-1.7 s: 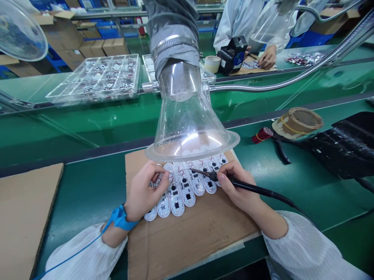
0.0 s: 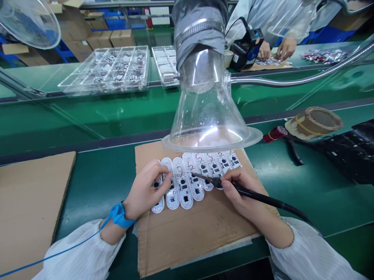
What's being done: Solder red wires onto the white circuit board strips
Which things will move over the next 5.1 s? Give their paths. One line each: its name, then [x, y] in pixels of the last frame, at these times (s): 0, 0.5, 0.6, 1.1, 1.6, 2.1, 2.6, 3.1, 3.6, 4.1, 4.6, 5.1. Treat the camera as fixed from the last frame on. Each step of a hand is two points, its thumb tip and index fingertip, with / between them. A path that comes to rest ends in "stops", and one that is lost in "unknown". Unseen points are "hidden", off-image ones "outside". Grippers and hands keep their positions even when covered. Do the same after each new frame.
black soldering iron: [231, 186] [229, 186] [228, 185] [229, 186] [228, 187] [227, 190] [222, 193] [220, 192] [218, 192] [215, 191] [209, 191] [208, 192]
thin silver solder wire: [171, 173] [161, 173] [155, 165] [157, 178] [158, 177] [161, 178] [163, 179] [161, 179] [159, 180] [145, 181] [150, 178] [151, 179]
left hand: [169, 172]/[168, 178] [159, 172]/[162, 176] [151, 169]/[156, 172] [153, 179]/[154, 181] [154, 177]/[155, 179] [157, 178]/[158, 182] [158, 180]/[160, 183] [156, 179]/[158, 182] [154, 180]/[156, 182] [141, 180]/[140, 184] [147, 179]/[148, 182] [148, 179]/[148, 183]
right hand: [222, 180]/[224, 184] [218, 177]/[222, 183] [218, 177]/[222, 184] [222, 176]/[223, 182] [218, 178]/[220, 184] [218, 182]/[220, 186] [211, 184]/[214, 189] [210, 184]/[212, 190] [207, 184]/[210, 190] [206, 181]/[208, 188] [199, 183]/[201, 187] [197, 184]/[201, 189]

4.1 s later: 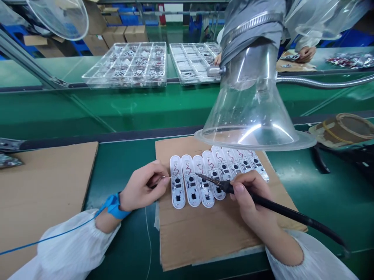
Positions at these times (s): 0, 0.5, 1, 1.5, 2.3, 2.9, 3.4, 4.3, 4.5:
black soldering iron: [244, 194] [235, 193] [234, 194] [230, 194] [236, 190] [220, 191] [220, 190] [215, 193] [215, 193]
right hand: [233, 183]/[235, 190] [224, 184]/[226, 188] [222, 185]/[225, 190] [217, 186]/[220, 190] [221, 181]/[225, 189] [206, 182]/[209, 189] [209, 183]/[212, 189] [199, 184]/[203, 189] [199, 184]/[202, 189]

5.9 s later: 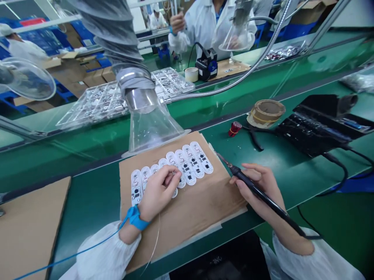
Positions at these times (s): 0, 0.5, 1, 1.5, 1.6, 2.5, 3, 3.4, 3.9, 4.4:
black soldering iron: [247, 181] [257, 177] [253, 179] [251, 179] [251, 179] [247, 181] [244, 181] [241, 182] stops
thin silver solder wire: [177, 172] [185, 172] [187, 174] [186, 173] [186, 173] [187, 174] [179, 173] [182, 173] stops
left hand: [177, 173]/[177, 177] [184, 173]/[183, 176] [186, 174]/[184, 177] [185, 174]/[184, 177] [186, 174]/[184, 176] [185, 173]/[185, 177] [179, 172]/[179, 176] stops
right hand: [237, 180]/[239, 167] [250, 172]/[247, 175] [244, 174]/[243, 176] [243, 175]/[241, 176] [243, 175]/[242, 176] [240, 178]/[238, 177] [237, 175]/[234, 177] [234, 177]/[233, 179] [233, 177]/[231, 179] [232, 178]/[230, 180]

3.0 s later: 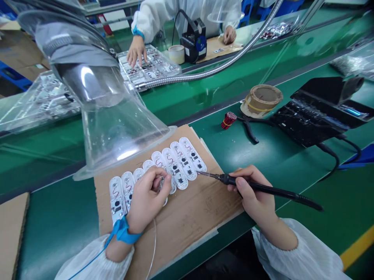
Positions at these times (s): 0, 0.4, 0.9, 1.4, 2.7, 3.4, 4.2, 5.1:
black soldering iron: [241, 182] [238, 183] [237, 183] [235, 184] [234, 189] [229, 192] [227, 192] [222, 195]
thin silver solder wire: [168, 177] [171, 176] [172, 177] [172, 177] [161, 183] [164, 187] stops
left hand: [167, 176]/[167, 180] [170, 176]/[170, 180] [171, 176]/[171, 181] [170, 177]/[170, 181] [156, 184]/[160, 186] [162, 188]/[163, 190] stops
right hand: [234, 177]/[230, 178] [231, 178]/[229, 180] [229, 178]/[227, 180] [228, 180]/[226, 182] [228, 182]/[223, 183] [222, 185]/[220, 188] [220, 186]/[217, 189] [215, 189]/[213, 191]

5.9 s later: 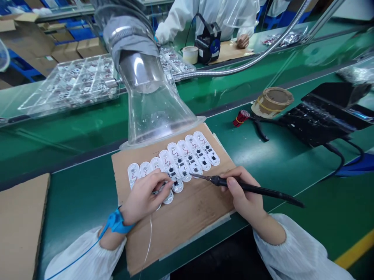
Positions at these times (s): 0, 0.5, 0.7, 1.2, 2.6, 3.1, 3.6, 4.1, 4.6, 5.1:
black soldering iron: [232, 184] [231, 185] [231, 184] [229, 184] [225, 187] [229, 186] [225, 188] [221, 190] stops
thin silver solder wire: [171, 181] [175, 182] [175, 181] [175, 181] [174, 182] [157, 190] [163, 192] stops
left hand: [170, 180]/[169, 186] [174, 180]/[173, 185] [174, 180]/[172, 185] [174, 181]/[173, 186] [171, 182]/[173, 186] [156, 188]/[157, 192] [162, 191]/[160, 197] [164, 192]/[162, 195] stops
right hand: [224, 177]/[220, 180] [224, 177]/[222, 181] [225, 177]/[222, 181] [222, 178]/[219, 181] [218, 181]/[215, 182] [223, 180]/[218, 182] [219, 181]/[215, 186] [215, 183]/[212, 188] stops

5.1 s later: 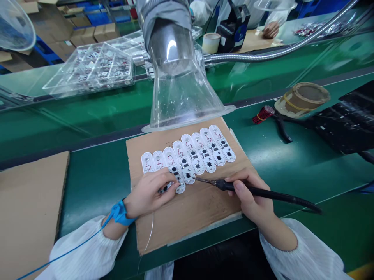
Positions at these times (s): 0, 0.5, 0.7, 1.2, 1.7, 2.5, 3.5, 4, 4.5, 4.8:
black soldering iron: [238, 187] [234, 190] [233, 190] [234, 190] [230, 193] [230, 193] [224, 195] [223, 195] [220, 197] [224, 195]
thin silver solder wire: [178, 183] [177, 184] [177, 184] [175, 183] [162, 191] [165, 191] [164, 192] [163, 192] [162, 191] [151, 186]
left hand: [177, 182]/[176, 185] [176, 183]/[176, 186] [176, 183]/[176, 186] [172, 182]/[175, 185] [160, 189]/[159, 193] [163, 191]/[163, 193] [162, 191]/[162, 194] [162, 191]/[162, 194] [161, 192]/[161, 194] [149, 185]/[153, 188]
right hand: [231, 181]/[227, 184] [228, 184]/[224, 185] [227, 184]/[223, 185] [227, 186]/[223, 185] [223, 185]/[219, 187] [223, 186]/[218, 189] [217, 189]/[214, 191] [216, 190]/[212, 191] [213, 194]/[210, 192] [217, 192]/[212, 190]

